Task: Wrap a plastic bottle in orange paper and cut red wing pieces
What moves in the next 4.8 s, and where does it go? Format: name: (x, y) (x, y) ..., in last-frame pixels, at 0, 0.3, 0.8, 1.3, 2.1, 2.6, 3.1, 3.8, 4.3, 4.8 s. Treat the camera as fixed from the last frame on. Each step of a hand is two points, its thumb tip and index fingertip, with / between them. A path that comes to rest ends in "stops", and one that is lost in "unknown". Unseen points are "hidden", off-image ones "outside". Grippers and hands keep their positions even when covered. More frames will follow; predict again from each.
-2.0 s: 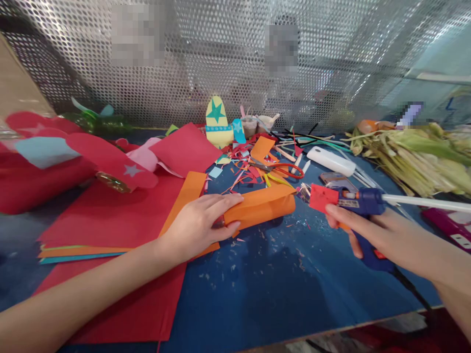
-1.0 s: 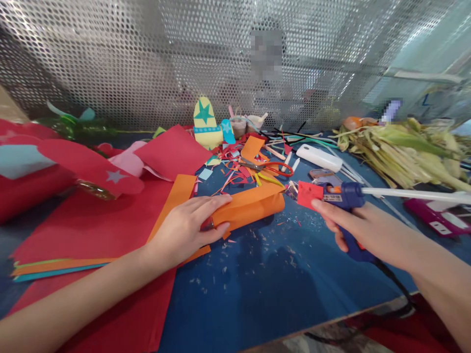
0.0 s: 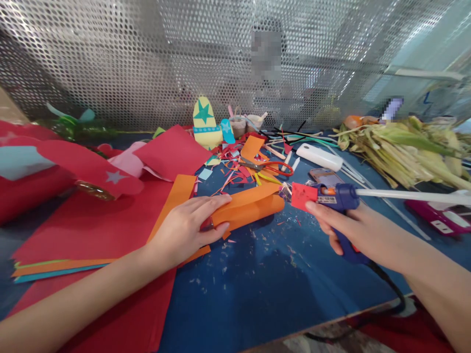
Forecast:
blue hot glue gun: (331, 199) (336, 195) (331, 195) (341, 236) (310, 259) (289, 275) (362, 256) (304, 216) (309, 225) (309, 225)
left hand: (226, 221)/(229, 200) (226, 220)/(230, 200) (226, 221)/(230, 201) (226, 220)/(229, 200) (227, 228)/(231, 208) (228, 232)/(233, 213) (228, 223)/(229, 204) (226, 223)/(232, 206) (224, 221)/(228, 203) (222, 215)/(226, 197)
right hand: (303, 201)/(322, 222) (306, 198)/(327, 220) (300, 202)/(321, 222) (311, 234)/(308, 244) unknown

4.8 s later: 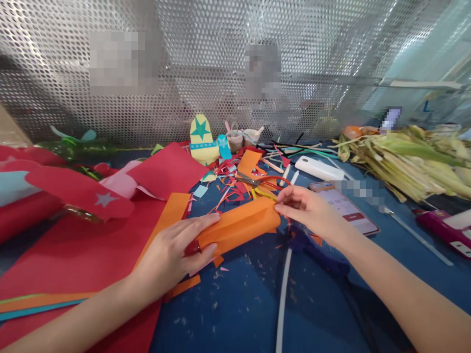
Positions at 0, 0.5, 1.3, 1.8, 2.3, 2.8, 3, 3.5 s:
left hand: (214, 241)/(219, 221) (214, 243)/(222, 222) (216, 245)/(226, 220) (212, 249)/(228, 236) (210, 249)/(228, 237) (214, 250)/(230, 233) (219, 265)/(231, 231) (218, 256)/(220, 216)
right hand: (275, 208)/(279, 204) (274, 207)/(281, 201) (272, 205)/(275, 200) (272, 208)/(269, 201) (268, 209)/(268, 204) (264, 208)/(264, 204) (262, 215)/(264, 205) (263, 205)/(264, 195)

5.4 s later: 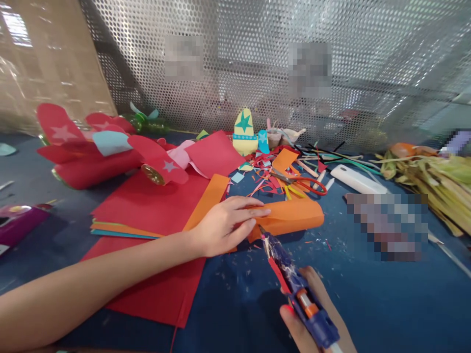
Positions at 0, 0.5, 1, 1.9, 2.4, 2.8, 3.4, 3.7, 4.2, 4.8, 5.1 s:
blue hot glue gun: (297, 289) (295, 298) (292, 306) (295, 313) (316, 304) (320, 302) (327, 291) (331, 288) (332, 284) (338, 279) (334, 278)
left hand: (252, 219)/(270, 213) (253, 229)/(272, 220) (253, 231)/(271, 219) (253, 237)/(273, 224) (253, 236)/(273, 225) (252, 232)/(272, 220) (249, 225)/(270, 217) stops

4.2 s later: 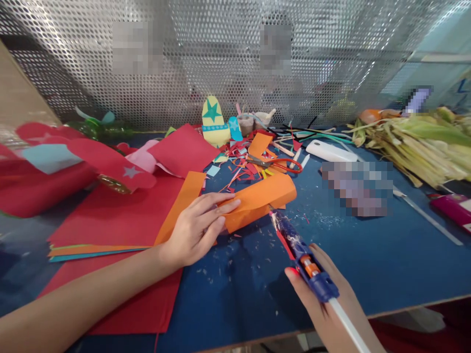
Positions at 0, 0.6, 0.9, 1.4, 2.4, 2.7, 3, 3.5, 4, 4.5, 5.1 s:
plastic bottle wrapped in orange paper: (256, 201) (257, 202) (257, 201) (257, 201) (257, 202) (257, 201) (257, 201) (256, 201) (258, 202) (258, 205) (250, 210)
blue hot glue gun: (304, 258) (310, 253) (307, 252) (309, 253) (302, 261) (316, 250) (333, 242) (343, 237) (369, 227) (318, 217) (320, 227)
left hand: (220, 217)/(240, 204) (219, 218)/(240, 206) (218, 216)/(240, 204) (217, 217)/(240, 204) (218, 218)/(241, 204) (218, 217)/(242, 205) (218, 217)/(241, 204) (219, 217)/(241, 204) (217, 220)/(241, 204) (226, 218)/(242, 210) (231, 223)/(245, 213)
right hand: (292, 265)/(295, 265) (295, 260)/(300, 262) (294, 260)/(298, 260) (297, 256)/(295, 256) (289, 260)/(298, 274) (303, 258)/(309, 244) (313, 252)/(314, 247) (321, 242)/(318, 246) (336, 225)/(336, 239) (323, 232)/(323, 215) (255, 213)/(249, 196)

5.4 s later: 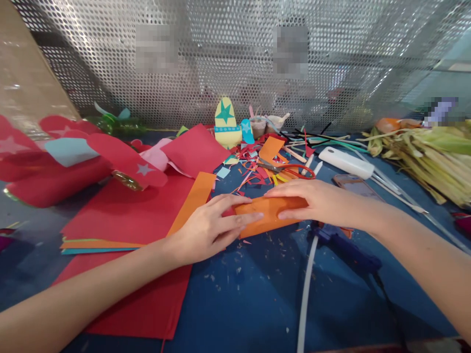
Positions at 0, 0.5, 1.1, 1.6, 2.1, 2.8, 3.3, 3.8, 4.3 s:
plastic bottle wrapped in orange paper: (267, 214) (268, 210) (266, 205) (269, 211) (266, 190) (266, 153) (255, 174) (232, 163) (237, 157)
left hand: (242, 223)/(262, 218) (241, 219)/(259, 217) (236, 208)/(246, 195) (239, 226)/(253, 212) (232, 205)/(221, 166) (197, 169)/(213, 165) (210, 191)/(218, 162) (202, 165)/(202, 163) (209, 168)/(207, 164)
right hand: (277, 217)/(264, 198) (292, 205)/(277, 188) (296, 182)/(278, 183) (294, 206)/(277, 190) (292, 195)/(284, 168) (304, 163)/(290, 158) (297, 176)/(280, 172) (306, 189)/(311, 189) (315, 221)/(317, 216)

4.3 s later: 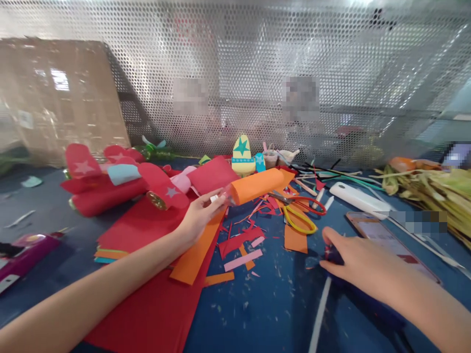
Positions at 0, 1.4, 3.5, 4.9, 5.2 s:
long orange paper strip: (199, 245) (187, 257) (236, 238) (250, 223) (246, 222)
small red paper sheet: (212, 176) (212, 176) (262, 206) (296, 260) (295, 250)
left hand: (227, 196)/(225, 191) (205, 236)/(219, 219) (262, 197)/(256, 196) (275, 247)/(277, 241) (271, 244)/(273, 237)
right hand: (328, 259)/(329, 253) (301, 235)/(309, 243) (340, 196)/(302, 189) (316, 207)/(303, 215) (334, 194)/(301, 207)

